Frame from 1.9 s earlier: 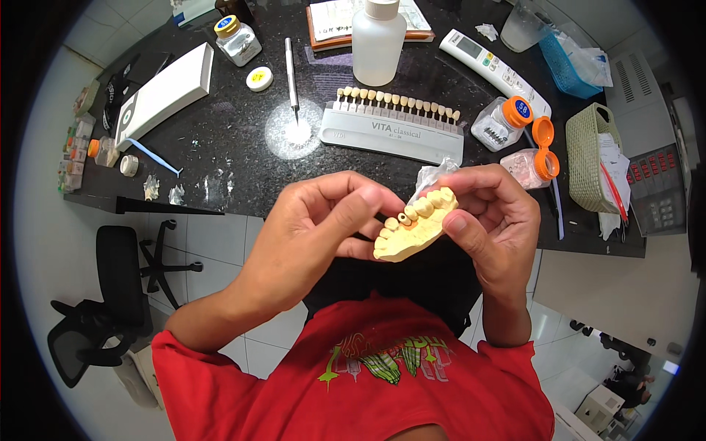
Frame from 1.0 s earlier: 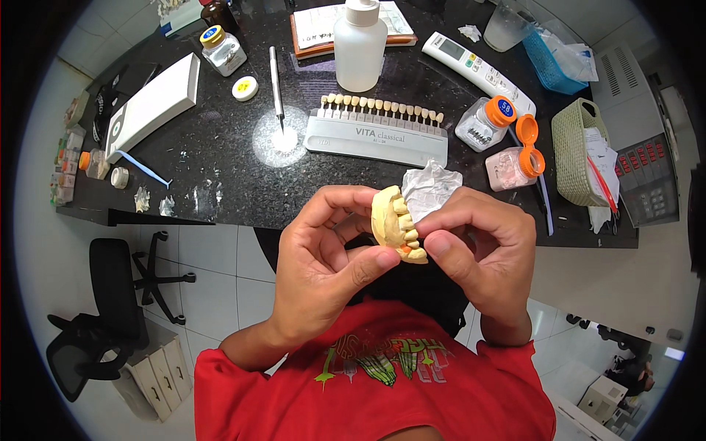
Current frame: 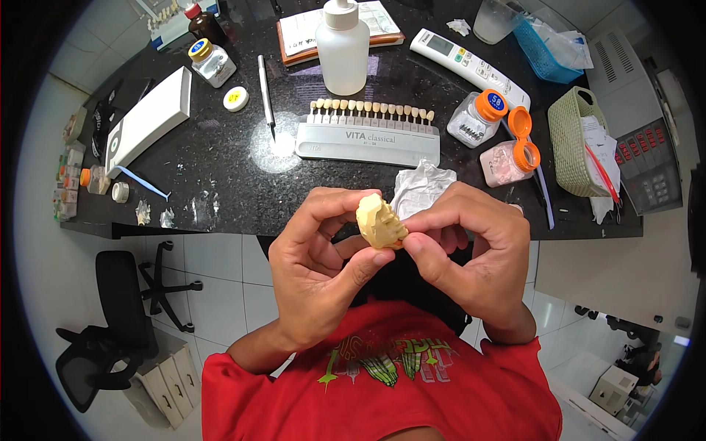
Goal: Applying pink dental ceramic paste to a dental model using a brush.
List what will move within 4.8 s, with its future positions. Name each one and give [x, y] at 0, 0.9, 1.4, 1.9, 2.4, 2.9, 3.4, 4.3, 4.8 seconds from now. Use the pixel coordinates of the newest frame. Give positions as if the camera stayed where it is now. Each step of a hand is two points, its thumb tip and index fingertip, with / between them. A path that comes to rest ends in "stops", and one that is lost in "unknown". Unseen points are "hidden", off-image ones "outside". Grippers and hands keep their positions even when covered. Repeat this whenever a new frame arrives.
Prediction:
yellow dental model: [381, 223] [386, 228] [385, 225] [391, 227] [406, 247] [407, 256] [408, 256] [411, 264] [415, 281]
left hand: [387, 254]/[369, 197] [395, 260]/[373, 210] [395, 258]/[363, 208] [382, 242]/[384, 190] [378, 251]/[405, 207] [391, 263]/[416, 218] [395, 261]/[415, 222] [396, 269]/[423, 230] [383, 268]/[402, 229]
right hand: [410, 241]/[410, 224] [414, 247]/[420, 239] [406, 250]/[418, 230] [400, 277]/[422, 212] [390, 283]/[409, 201] [382, 297]/[423, 205] [383, 299]/[422, 208] [382, 306]/[426, 218] [403, 315]/[427, 232]

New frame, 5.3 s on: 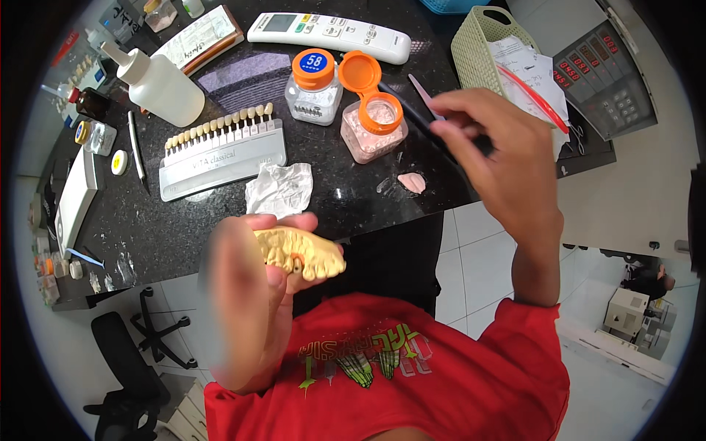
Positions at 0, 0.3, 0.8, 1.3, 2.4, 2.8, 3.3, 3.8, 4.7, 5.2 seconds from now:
yellow dental model: [298, 252] [321, 233] [344, 235] [375, 231] [365, 221] [362, 224] [352, 226] [346, 228] [357, 217] [369, 222]
black ceramic brush: [441, 135] [427, 115] [545, 171] [456, 195] [493, 213] [494, 213] [500, 213] [499, 211] [478, 235] [466, 231]
left hand: [273, 267]/[266, 210] [318, 256]/[295, 203] [354, 254]/[337, 196] [390, 252]/[359, 206] [372, 226]/[347, 205] [371, 235]/[338, 219] [364, 239]/[318, 209] [367, 258]/[275, 172] [384, 238]/[333, 191] [384, 239]/[327, 191]
right hand: [448, 125]/[447, 100] [425, 118]/[420, 94] [513, 149]/[534, 129] [401, 255]/[415, 205] [464, 209]/[475, 194] [462, 210]/[472, 194] [467, 210]/[476, 194] [463, 208]/[472, 194] [462, 248]/[463, 220] [428, 247]/[444, 218]

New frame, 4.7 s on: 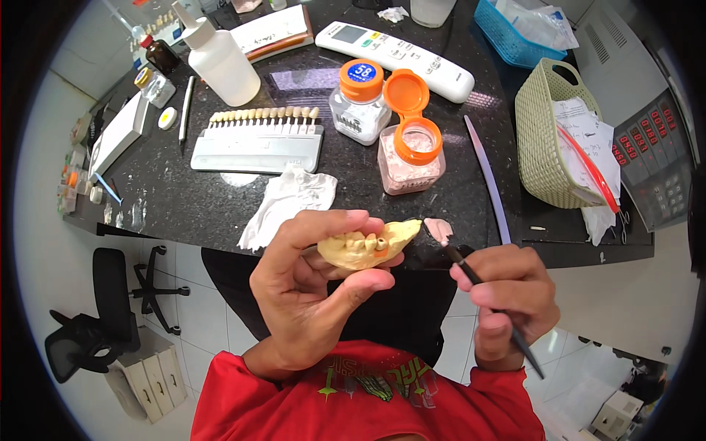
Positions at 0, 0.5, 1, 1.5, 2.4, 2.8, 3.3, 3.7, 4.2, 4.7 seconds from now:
yellow dental model: [367, 246] [377, 254] [368, 226] [391, 237] [383, 240] [385, 245] [382, 239] stops
black ceramic brush: [492, 304] [480, 298] [440, 317] [487, 267] [481, 277] [489, 287] [460, 299] [454, 309] stops
left hand: [389, 278]/[350, 211] [389, 279]/[345, 209] [366, 256]/[342, 165] [351, 240]/[389, 199] [383, 259]/[383, 200] [380, 263]/[374, 206] [379, 258]/[370, 214] stops
right hand: [469, 314]/[480, 282] [431, 301]/[457, 274] [396, 294]/[421, 283] [416, 233]/[441, 205] [405, 255]/[437, 234] [415, 278]/[438, 248] [423, 294]/[455, 277] [414, 302]/[445, 288] [417, 304]/[445, 289] [420, 303]/[448, 288]

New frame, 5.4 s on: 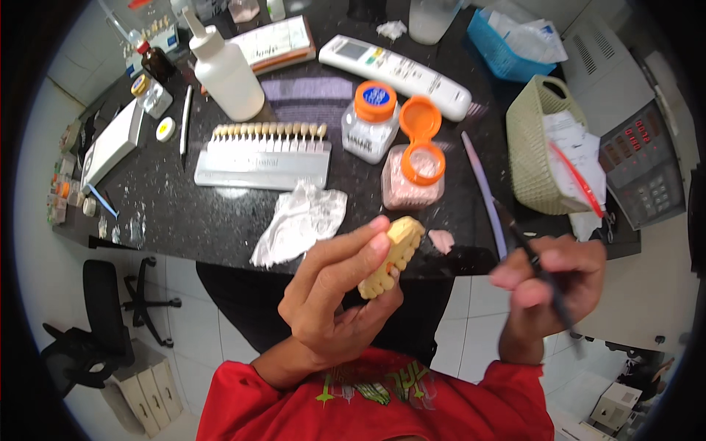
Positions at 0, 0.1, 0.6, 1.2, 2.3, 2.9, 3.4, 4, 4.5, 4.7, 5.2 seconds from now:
yellow dental model: [394, 256] [393, 264] [359, 280] [316, 298] [386, 277] [391, 273] [392, 276] [393, 277] [395, 275] stops
black ceramic brush: [538, 271] [630, 231] outside [509, 297] [521, 285] [516, 286] [517, 283] [514, 286] [513, 284] [501, 291] [479, 308]
right hand: [517, 291]/[550, 256] [611, 223]/[591, 196] outside [453, 269]/[476, 240] [496, 270]/[502, 253] [484, 276]/[496, 267] [483, 276]/[495, 266] [479, 277]/[491, 268] [478, 279]/[491, 266] [474, 299]/[492, 276] [464, 317]/[473, 297]

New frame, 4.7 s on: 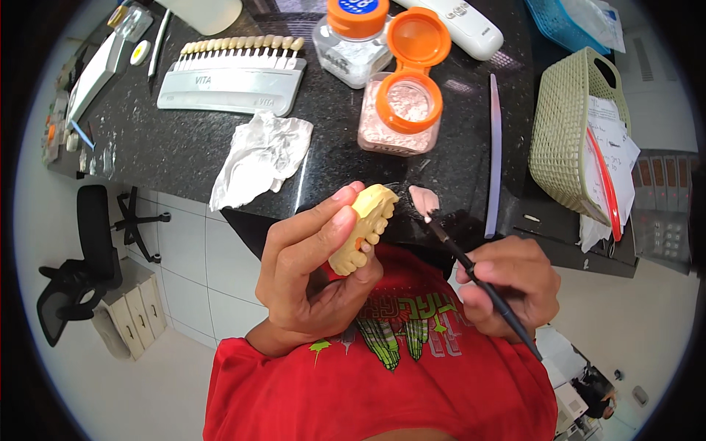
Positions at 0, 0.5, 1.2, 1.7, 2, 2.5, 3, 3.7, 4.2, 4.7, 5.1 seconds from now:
black ceramic brush: [484, 284] [451, 299] stops
left hand: [367, 238]/[348, 212] [375, 235]/[350, 205] [378, 235]/[353, 207] [376, 236]/[352, 209] [377, 237]/[352, 211] [375, 237]/[351, 213] [378, 240]/[350, 217] [377, 240]/[351, 219] [381, 243]/[351, 219] [385, 245]/[351, 217] unknown
right hand: [451, 281]/[479, 263] [432, 300]/[447, 287] [429, 294]/[440, 281] [430, 300]/[443, 285] stops

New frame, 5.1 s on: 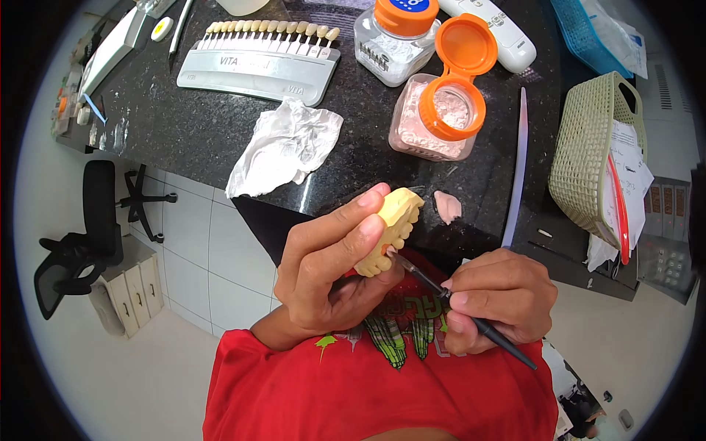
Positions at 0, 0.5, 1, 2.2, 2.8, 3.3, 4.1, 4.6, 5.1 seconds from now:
black ceramic brush: [463, 306] [463, 306] [463, 306] [470, 310] [511, 284] [513, 287] [514, 286] [464, 310] [459, 306]
right hand: [447, 305]/[460, 293] [444, 304]/[459, 292] [443, 304]/[458, 292] [454, 313]/[469, 300] [483, 269]/[504, 262] [485, 268]/[505, 263] [482, 264]/[502, 256] [439, 320]/[461, 305] [439, 308]/[457, 299]

